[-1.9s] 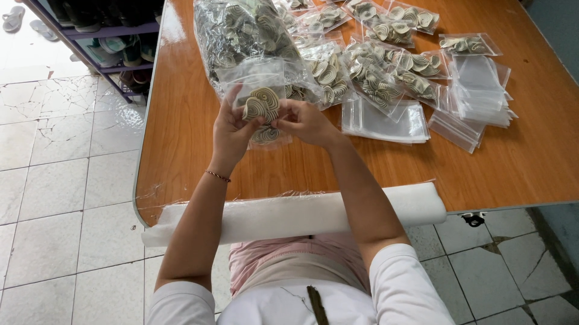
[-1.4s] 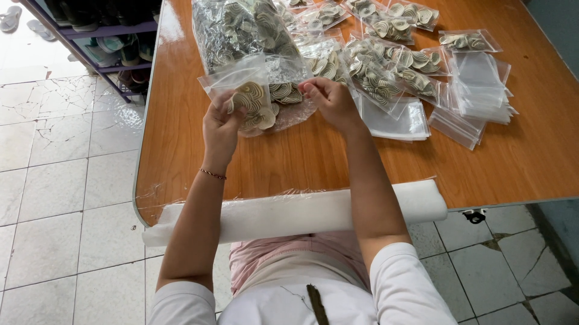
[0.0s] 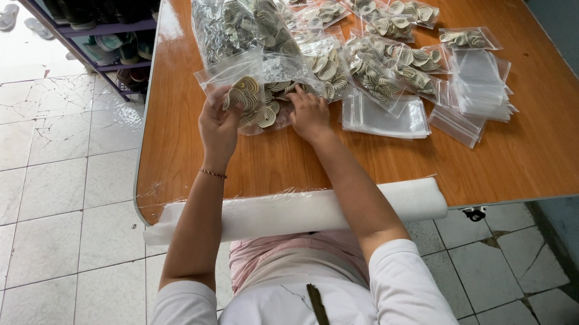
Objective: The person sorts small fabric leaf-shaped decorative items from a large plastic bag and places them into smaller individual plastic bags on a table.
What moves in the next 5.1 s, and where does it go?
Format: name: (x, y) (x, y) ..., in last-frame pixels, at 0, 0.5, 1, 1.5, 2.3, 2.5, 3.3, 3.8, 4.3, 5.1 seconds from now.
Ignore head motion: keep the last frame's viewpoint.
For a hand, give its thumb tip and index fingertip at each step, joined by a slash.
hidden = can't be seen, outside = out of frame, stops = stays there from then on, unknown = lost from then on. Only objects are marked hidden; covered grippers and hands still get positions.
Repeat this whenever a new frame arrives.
small clear zip bag filled with striped leaves: (236, 91) (239, 91) (238, 91) (238, 92) (238, 92) (239, 92) (239, 91) (240, 92) (242, 92) (265, 102)
striped fabric leaf with pointed tip: hidden hidden (291, 95) (279, 102) (290, 103) (295, 125) stops
cream striped fabric leaf: hidden hidden hidden hidden hidden hidden (285, 98) (288, 103) (312, 92) (304, 93)
left hand: (241, 103)/(232, 88) (242, 103)/(234, 87) (242, 104)/(233, 87) (241, 105)/(232, 87) (241, 104)/(233, 87) (242, 105)/(234, 87) (241, 105)/(234, 86) (242, 104)/(234, 87) (243, 105)/(237, 88) (254, 118)/(252, 98)
right hand: (295, 113)/(287, 97) (286, 116)/(287, 112) (294, 104)/(294, 105) (288, 109)/(283, 105) (299, 110)/(295, 101) (300, 104)/(290, 83) (296, 108)/(285, 95) (294, 110)/(291, 92) (318, 103)/(313, 97) (293, 98)/(302, 92)

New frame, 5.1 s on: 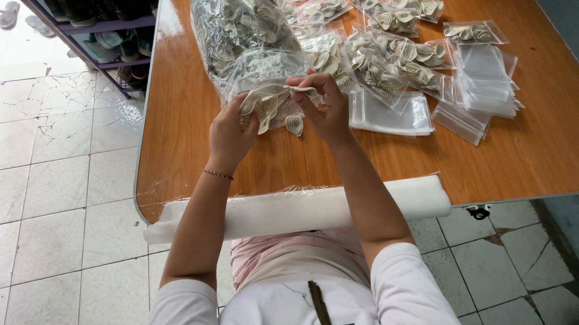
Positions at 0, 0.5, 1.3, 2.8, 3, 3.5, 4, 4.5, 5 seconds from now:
small clear zip bag filled with striped leaves: (264, 99) (268, 103) (269, 103) (266, 108) (260, 100) (241, 93) stops
left hand: (254, 116)/(251, 95) (259, 119)/(260, 99) (260, 120)/(261, 101) (266, 114)/(261, 103) (258, 108)/(250, 96) (244, 99)/(232, 102) stops
right hand: (292, 95)/(302, 89) (296, 91)/(295, 82) (297, 92)/(293, 85) (299, 100)/(279, 97) (323, 78)/(300, 80) (301, 113)/(297, 108) (292, 105)/(289, 95) stops

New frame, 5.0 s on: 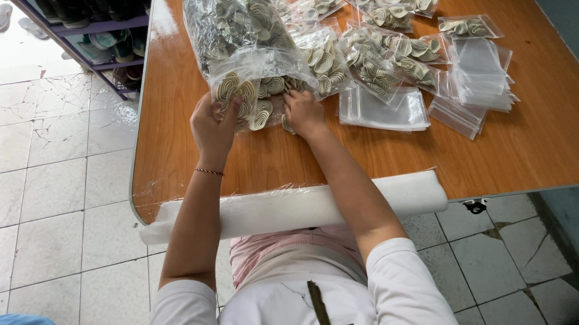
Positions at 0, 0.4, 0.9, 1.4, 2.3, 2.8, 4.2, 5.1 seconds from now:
small clear zip bag filled with striped leaves: (236, 91) (237, 92) (256, 101) (266, 104) (265, 105) (247, 96) (243, 95) (253, 99)
cream striped fabric leaf: (291, 88) (299, 95) (311, 79) (286, 91) hidden hidden hidden hidden
left hand: (238, 97)/(228, 101) (242, 98)/(229, 102) (256, 111)/(247, 101) (261, 118)/(258, 104) (263, 119)/(259, 105) (243, 106)/(239, 99) (244, 104)/(237, 97) (253, 111)/(246, 99)
right hand: (286, 105)/(284, 96) (294, 100)/(295, 98) (312, 83)/(307, 74) (299, 87)/(288, 84) (297, 89)/(287, 87) (312, 78)/(304, 84) (281, 94)/(284, 87) (300, 89)/(294, 84)

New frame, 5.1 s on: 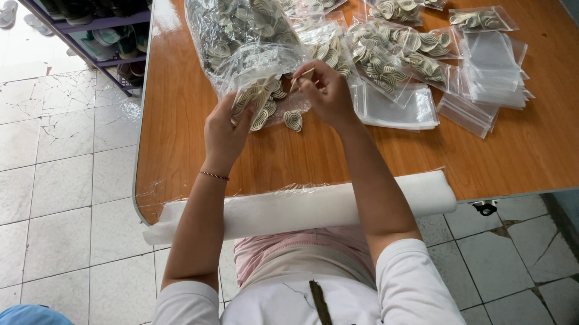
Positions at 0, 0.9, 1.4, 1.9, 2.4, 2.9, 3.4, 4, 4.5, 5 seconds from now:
small clear zip bag filled with striped leaves: (254, 95) (270, 98) (270, 100) (268, 104) (266, 104) (266, 109) (264, 108) (263, 117) (268, 137) (269, 140)
cream striped fabric leaf: (302, 78) (293, 81) (286, 89) (277, 95) hidden hidden hidden hidden hidden hidden
left hand: (255, 107)/(247, 94) (262, 113)/(261, 100) (263, 114)/(261, 99) (268, 113)/(262, 100) (263, 114)/(261, 100) (265, 116)/(263, 101) (263, 115)/(260, 100) (267, 119)/(265, 109) (274, 124)/(276, 111) (275, 123)/(277, 113)
right hand: (302, 83)/(297, 79) (292, 81)/(288, 76) (292, 84)/(295, 74) (290, 96)/(285, 91) (282, 98)/(284, 95) (280, 97)/(287, 94) (282, 102)/(276, 96) (276, 105)/(276, 97) (280, 109)/(274, 102) (277, 112)/(272, 106)

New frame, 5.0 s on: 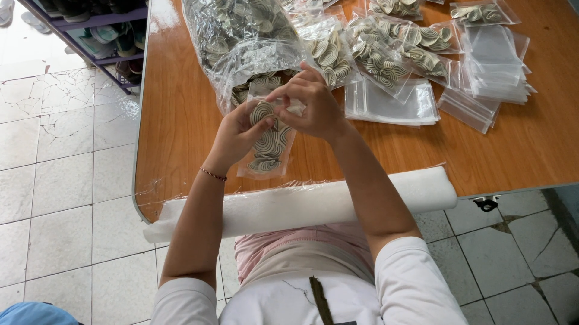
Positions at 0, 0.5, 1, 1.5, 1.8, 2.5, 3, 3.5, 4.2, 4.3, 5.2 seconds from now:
small clear zip bag filled with striped leaves: (267, 135) (265, 138) (260, 130) (263, 132) (264, 132) (260, 125) (264, 128) (249, 114) (392, 32) (401, 32) (413, 30)
left hand: (273, 119)/(275, 109) (269, 114)/(269, 111) (268, 111)/(265, 106) (271, 115)/(267, 111) (271, 113)/(268, 111) (233, 99)/(252, 99) (237, 98)/(257, 94) (210, 89)/(222, 77) (255, 99)/(238, 74) (256, 101)/(239, 73) (262, 104)/(240, 73)
right hand: (275, 107)/(270, 101) (268, 113)/(265, 108) (279, 111)/(278, 102) (273, 113)/(276, 112) (274, 112)/(277, 112) (286, 97)/(286, 99) (286, 98)/(286, 99) (272, 136)/(275, 133) (398, 50)/(394, 50) (406, 51)/(405, 52) (349, 97)/(365, 89)

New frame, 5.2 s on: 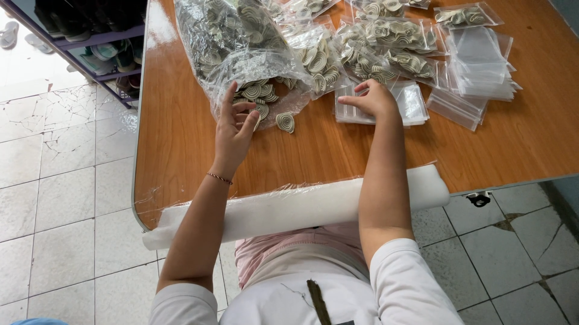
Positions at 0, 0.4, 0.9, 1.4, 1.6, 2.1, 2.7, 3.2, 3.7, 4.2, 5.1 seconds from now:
empty clear zip bag: (382, 104) (382, 104) (381, 101) (390, 90) (384, 78) (367, 56) (290, 81) (282, 81) (278, 85) (277, 91) (268, 83)
left hand: (256, 113)/(233, 84) (257, 113)/(235, 85) (257, 114)/(235, 85) (259, 113)/(236, 84) (259, 113)/(235, 83) (260, 114)/(237, 83) (252, 116)/(256, 105) (247, 112)/(254, 105) (257, 118)/(260, 114) (261, 122)/(260, 120) (255, 122)/(251, 92)
right hand: (340, 102)/(356, 94) (339, 101)/(353, 95) (362, 87)/(361, 88) (379, 73)/(379, 71) (382, 68)/(382, 65) (391, 55)/(391, 51) (256, 124)/(258, 121) (258, 121)/(258, 105) (263, 121)/(259, 107) (265, 119)/(259, 113) (258, 121)/(260, 121)

